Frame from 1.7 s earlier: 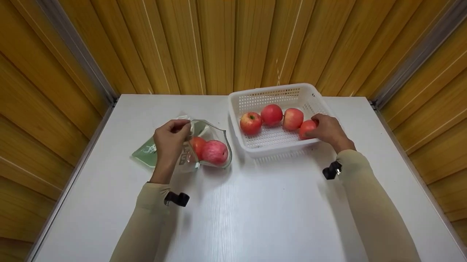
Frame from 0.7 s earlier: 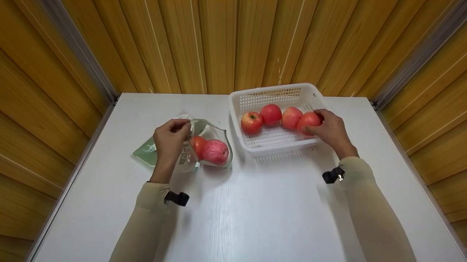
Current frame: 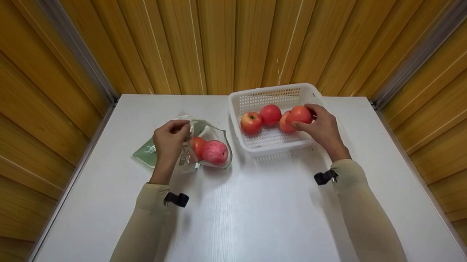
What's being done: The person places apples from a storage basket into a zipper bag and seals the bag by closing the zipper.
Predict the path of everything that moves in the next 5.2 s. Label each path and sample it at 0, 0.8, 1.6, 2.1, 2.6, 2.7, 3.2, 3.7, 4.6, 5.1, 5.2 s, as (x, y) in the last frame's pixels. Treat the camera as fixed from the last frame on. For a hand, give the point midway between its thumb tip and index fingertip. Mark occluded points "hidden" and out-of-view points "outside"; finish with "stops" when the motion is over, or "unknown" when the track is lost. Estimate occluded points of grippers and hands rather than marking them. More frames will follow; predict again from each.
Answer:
red-orange apple: (300, 117) (284, 121) (268, 124) (249, 131) (229, 139) (226, 139) (215, 141) (212, 141) (204, 140) (198, 138) (198, 138)
right hand: (303, 117) (289, 119) (274, 123) (256, 131) (234, 140) (231, 141) (219, 142) (213, 144) (216, 141) (224, 140) (224, 140)

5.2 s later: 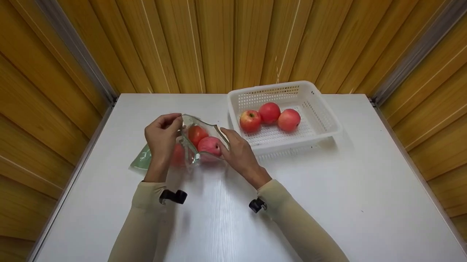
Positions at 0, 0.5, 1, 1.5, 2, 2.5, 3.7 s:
clear and green zipper bag: (188, 145) (185, 143) (186, 139) (181, 129) (186, 131) (193, 133) (195, 134)
red-orange apple: (197, 135) (193, 136) (194, 135) (182, 125) hidden hidden hidden
left hand: (184, 118) (177, 116) (176, 114) (152, 96) (170, 101) (181, 109) (188, 112)
right hand: (223, 138) (225, 145) (222, 135) (222, 110) (225, 114) (229, 118) (272, 110)

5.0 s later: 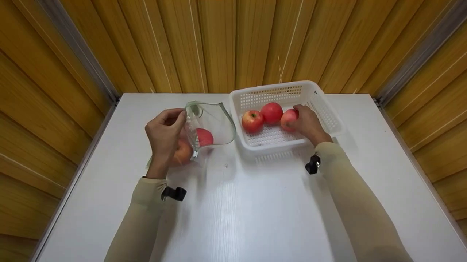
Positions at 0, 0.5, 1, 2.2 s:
pinkish red apple: (290, 121) (290, 122) (289, 123) (278, 116)
right hand: (294, 116) (293, 119) (292, 121) (283, 115)

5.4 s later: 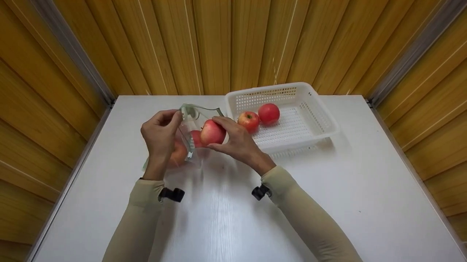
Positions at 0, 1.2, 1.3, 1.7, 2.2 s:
pinkish red apple: (213, 133) (209, 148) stops
right hand: (214, 135) (229, 124) (231, 123) (242, 117) (251, 116)

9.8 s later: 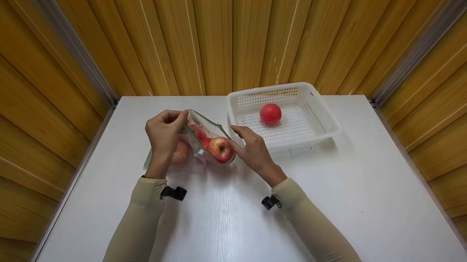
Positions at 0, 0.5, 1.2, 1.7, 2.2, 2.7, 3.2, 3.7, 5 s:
clear and green zipper bag: (192, 141) (191, 139) (190, 136) (192, 132) (181, 124) (191, 132) (192, 135) (197, 138) (203, 140)
red and yellow apple: (221, 149) (217, 148) (213, 144) (205, 139) (200, 129) (211, 134) (212, 140) (219, 145) (221, 147)
left hand: (189, 115) (184, 110) (178, 106) (175, 105) (150, 91) (172, 101) (179, 108) (188, 114) (192, 117)
right hand: (233, 137) (232, 145) (232, 143) (230, 125) (225, 108) (225, 124) (224, 133) (232, 134) (272, 110)

